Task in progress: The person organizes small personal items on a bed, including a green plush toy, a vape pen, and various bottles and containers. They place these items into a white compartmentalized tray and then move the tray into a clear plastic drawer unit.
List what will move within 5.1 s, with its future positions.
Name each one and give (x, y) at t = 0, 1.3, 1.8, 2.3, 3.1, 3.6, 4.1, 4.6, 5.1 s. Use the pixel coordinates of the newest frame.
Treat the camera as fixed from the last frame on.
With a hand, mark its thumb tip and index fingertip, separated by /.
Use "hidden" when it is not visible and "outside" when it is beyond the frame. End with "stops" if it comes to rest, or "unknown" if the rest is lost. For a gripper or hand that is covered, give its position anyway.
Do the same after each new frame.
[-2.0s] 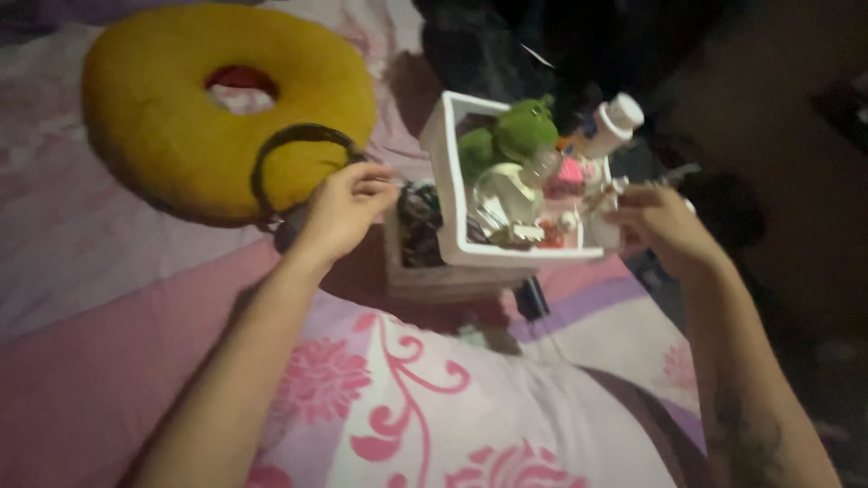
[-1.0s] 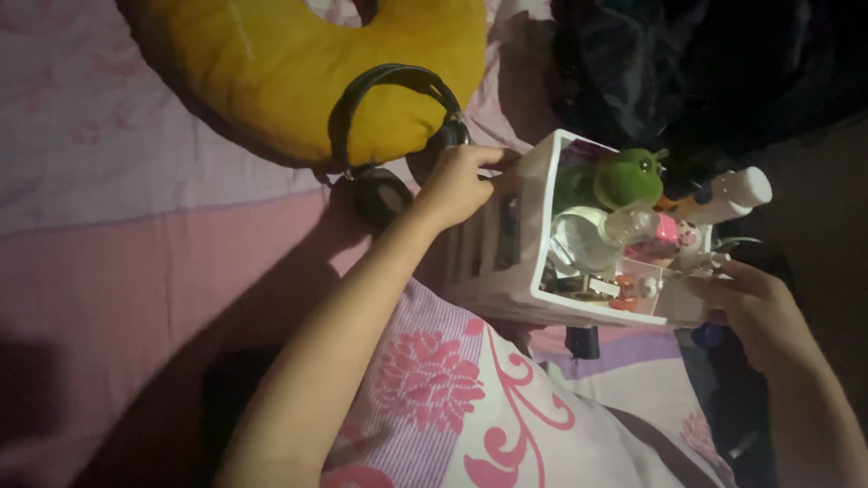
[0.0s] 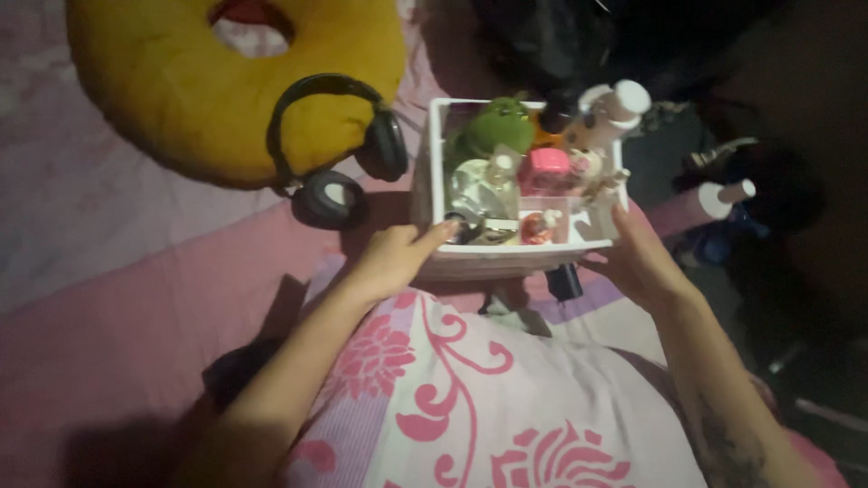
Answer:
white compartment tray with toiletries: (525, 176) (484, 155) (460, 150) (453, 144) (462, 146) (476, 158) (483, 157) (454, 162) (422, 129)
clear plastic drawer unit: (495, 264) (474, 228) (470, 225) (473, 229) (475, 225) (471, 238) (471, 247) (454, 240) (434, 224)
left hand: (453, 226)/(423, 256) (411, 76)/(439, 96) (386, 66)/(408, 95) (373, 70)/(411, 104) (388, 66)/(418, 74) (387, 116)/(412, 138) (402, 188)/(402, 186) (455, 117)/(471, 141) (513, 129)/(520, 147)
right hand: (620, 204)/(588, 197) (591, 102)/(556, 103) (561, 118)/(556, 98) (563, 117)/(559, 98) (576, 105)/(548, 99) (613, 157)/(579, 150) (585, 214)/(565, 194) (536, 198)/(516, 197) (545, 166)/(512, 168)

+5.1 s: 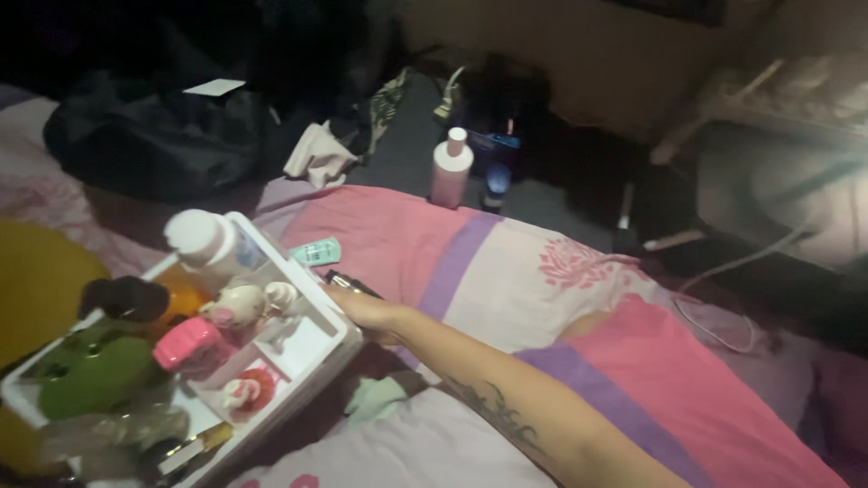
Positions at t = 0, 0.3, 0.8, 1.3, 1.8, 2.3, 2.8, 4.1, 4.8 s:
white compartment tray with toiletries: (183, 359) (188, 330) (505, 195) (637, 156) (645, 152) (609, 138) (630, 124) (628, 96) (629, 92)
clear plastic drawer unit: (278, 413) (292, 410) (514, 303) (612, 236) (616, 224) (585, 208) (598, 203) (593, 179) (598, 170)
left hand: (270, 273)/(296, 271) (305, 266)/(325, 262) (458, 230)/(466, 225) (555, 157)/(575, 169) (570, 127)/(591, 145) (542, 135)/(561, 145) (553, 154)/(564, 164) (528, 145)/(541, 144) (531, 135)/(538, 143)
right hand: (316, 286)/(299, 303) (338, 266)/(319, 278) (610, 224)/(587, 226) (696, 204)/(672, 198) (680, 201)/(658, 196) (668, 207)/(652, 199) (672, 217)/(654, 209) (664, 187)/(647, 181) (659, 181)/(647, 178)

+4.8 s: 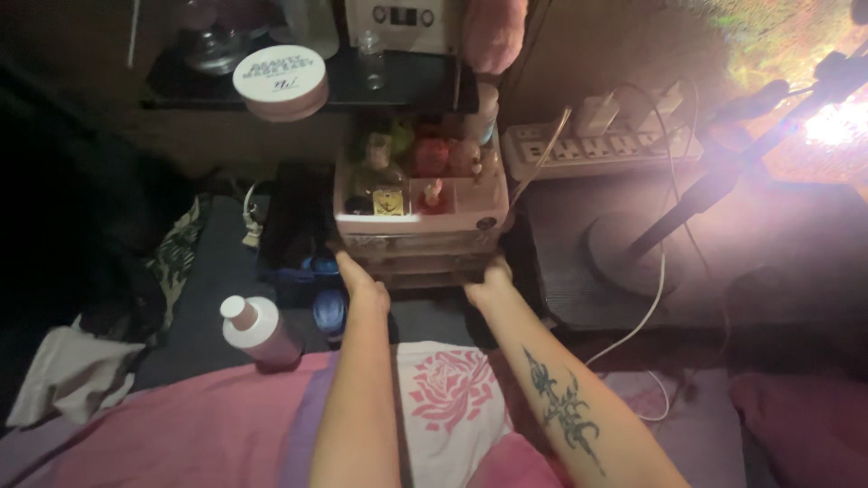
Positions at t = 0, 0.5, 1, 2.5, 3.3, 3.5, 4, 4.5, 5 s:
white compartment tray with toiletries: (420, 174) (416, 157) (417, 162) (406, 167) (412, 172) (401, 170) stops
clear plastic drawer unit: (423, 258) (419, 241) (422, 245) (411, 247) (415, 254) (407, 249) stops
dark blue plastic basket: (298, 230) (298, 230) (298, 230) (298, 230) (298, 230) (298, 230) (298, 241) (292, 229) (227, 202)
dark cord necklaces: (532, 54) (527, 87) (555, 11) (465, 136) stops
left hand: (335, 246)/(355, 242) (356, 243)/(367, 251) (387, 243)/(372, 252) (392, 238)/(367, 270) (407, 246)/(377, 268) (405, 263)/(367, 274) (227, 389)/(222, 384) (257, 250)/(250, 237) (170, 222)/(165, 197)
right hand: (487, 247)/(475, 245) (505, 225)/(507, 208) (542, 42)/(534, 42) (461, 288)/(487, 273) (456, 263)/(465, 255) (437, 296)/(446, 283) (352, 253)/(348, 263) (332, 250)/(333, 261) (277, 216)/(277, 226)

